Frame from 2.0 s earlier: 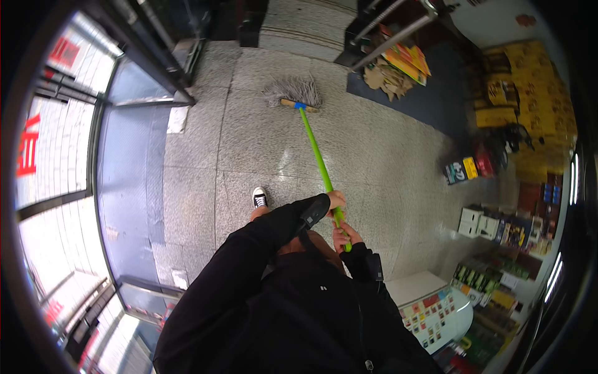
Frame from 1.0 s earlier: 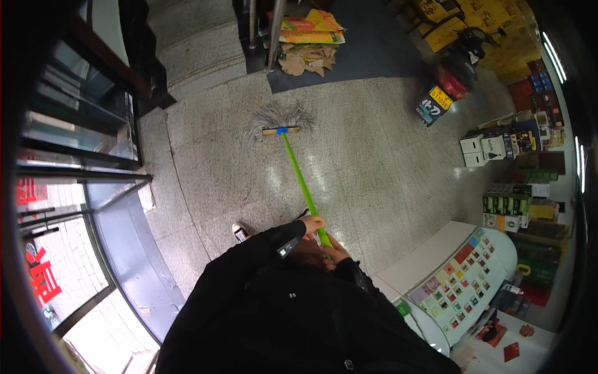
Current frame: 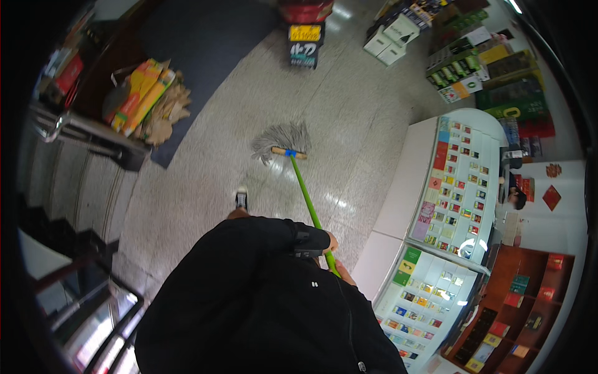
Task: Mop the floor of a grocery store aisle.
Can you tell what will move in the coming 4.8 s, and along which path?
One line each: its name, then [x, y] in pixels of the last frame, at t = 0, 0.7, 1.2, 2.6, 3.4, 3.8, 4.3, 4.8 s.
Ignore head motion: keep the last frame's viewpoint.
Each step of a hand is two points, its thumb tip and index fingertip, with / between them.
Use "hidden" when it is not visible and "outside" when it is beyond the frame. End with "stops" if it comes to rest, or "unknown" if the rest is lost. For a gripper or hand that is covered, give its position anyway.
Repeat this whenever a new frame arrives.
string mop with green handle: [301, 182] [329, 92] [374, 66] [383, 12] outside outside outside outside
left hand: [324, 256]/[334, 252] outside [481, 9]/[470, 14] outside [399, 13]/[397, 15] [392, 4]/[391, 6] outside outside
right hand: [343, 266]/[338, 264] [335, 126]/[329, 128] [378, 94]/[374, 95] [392, 32]/[392, 33] [394, 13]/[394, 12] outside/[390, 1] outside outside

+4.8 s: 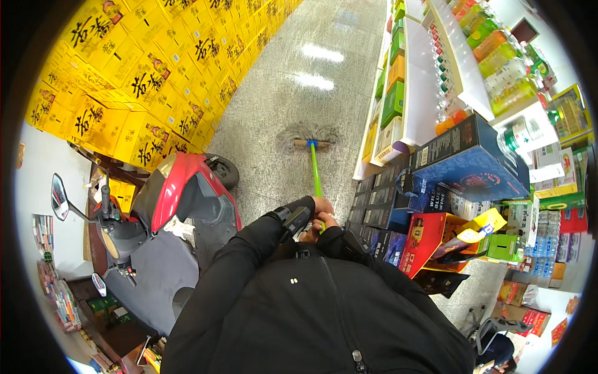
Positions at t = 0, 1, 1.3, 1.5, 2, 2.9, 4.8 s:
string mop with green handle: [314, 163] [306, 56] [308, 37] [318, 24] [332, 10] outside outside
left hand: [328, 214]/[330, 214] [326, 91]/[328, 92] [324, 63]/[326, 64] [328, 44]/[330, 45] [341, 29]/[342, 31] [338, 2]/[339, 4] outside
right hand: [315, 214]/[319, 214] [314, 81]/[315, 82] [313, 57]/[313, 58] [318, 39]/[318, 40] [334, 21]/[334, 21] outside outside

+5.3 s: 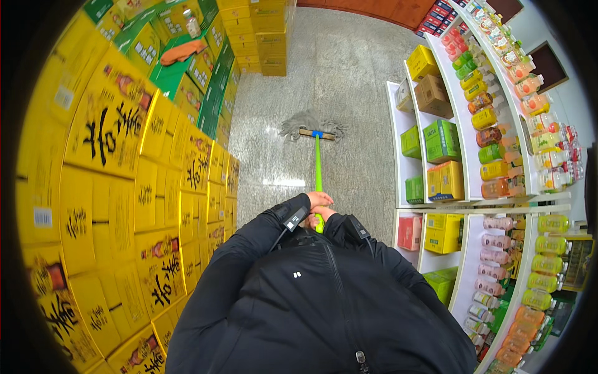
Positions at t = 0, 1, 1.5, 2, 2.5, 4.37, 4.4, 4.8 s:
string mop with green handle: [318, 157] [333, 62] [336, 30] [347, 9] outside [428, 11] stops
left hand: [328, 205]/[332, 204] [350, 102]/[351, 105] [354, 57]/[354, 60] [359, 30]/[360, 32] [366, 16]/[368, 18] [403, 8]/[404, 10] [404, 8]/[405, 11] [423, 7]/[424, 10]
right hand: [310, 210]/[314, 215] [342, 88]/[340, 92] [344, 48]/[343, 50] [352, 20]/[352, 21] [363, 5]/[361, 6] [420, 12]/[419, 12] [419, 11]/[418, 11] [422, 4]/[421, 4]

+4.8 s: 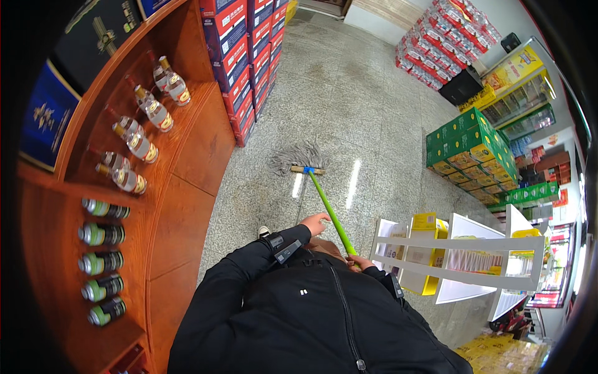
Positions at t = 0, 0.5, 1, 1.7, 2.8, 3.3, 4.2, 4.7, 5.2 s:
string mop with green handle: [320, 192] [320, 134] [350, 82] [350, 49] [364, 17] [370, 12] [359, 3] outside outside
left hand: [325, 228]/[327, 221] [337, 173]/[340, 176] [347, 111]/[350, 114] [360, 75]/[362, 78] [369, 29]/[370, 31] [378, 23]/[379, 26] [375, 13]/[376, 13] [376, 5]/[374, 5] outside
right hand: [351, 255]/[350, 258] [331, 178]/[328, 181] [341, 100]/[341, 104] [355, 64]/[356, 66] [364, 23]/[366, 23] [376, 19]/[377, 20] [383, 6]/[381, 8] outside outside

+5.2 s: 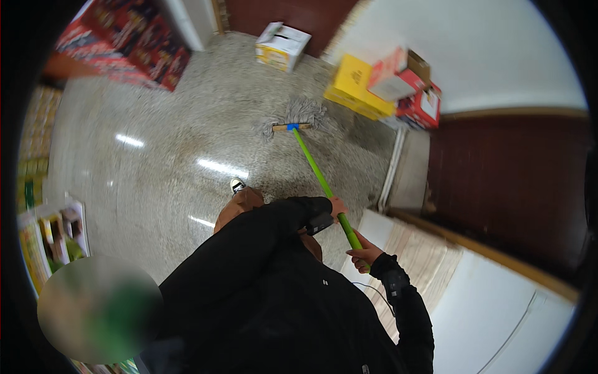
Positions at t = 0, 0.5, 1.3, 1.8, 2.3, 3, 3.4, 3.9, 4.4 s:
string mop with green handle: [311, 161] [185, 143] [102, 148] [133, 106] [104, 97] [67, 113] [53, 105] [53, 88] [54, 86]
left hand: [336, 222]/[339, 215] [245, 172]/[243, 164] [158, 139]/[158, 133] [184, 102]/[189, 99] [140, 92]/[141, 89] [87, 99]/[87, 96] [61, 101]/[58, 97] unknown
right hand: [352, 256]/[354, 234] [240, 202]/[240, 176] [138, 119]/[143, 121] [177, 76]/[180, 88] [115, 76]/[109, 83] [66, 98]/[64, 104] [64, 91]/[61, 95] [61, 79]/[60, 84] [62, 79]/[66, 76]

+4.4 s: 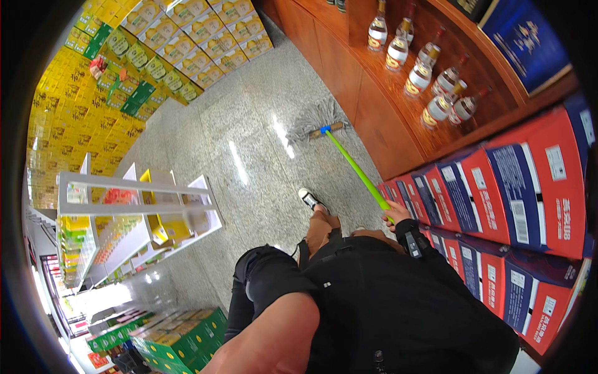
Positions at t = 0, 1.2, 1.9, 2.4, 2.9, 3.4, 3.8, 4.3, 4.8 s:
string mop with green handle: [342, 151] [263, 33] [240, 37] [194, 54] [161, 75] [147, 89] [136, 101] [120, 121] [111, 133]
left hand: outside outside [261, 51]/[265, 48] [219, 51]/[220, 48] [186, 63]/[184, 63] [170, 74]/[168, 74] [155, 85]/[154, 85] [133, 104]/[133, 104] [121, 119]/[120, 119]
right hand: [387, 213]/[389, 202] [283, 46]/[287, 43] [255, 46]/[256, 43] [204, 43]/[204, 44] [176, 54]/[174, 60] [165, 66]/[164, 71] [154, 79]/[153, 83] [128, 99]/[129, 99] [116, 116]/[117, 117]

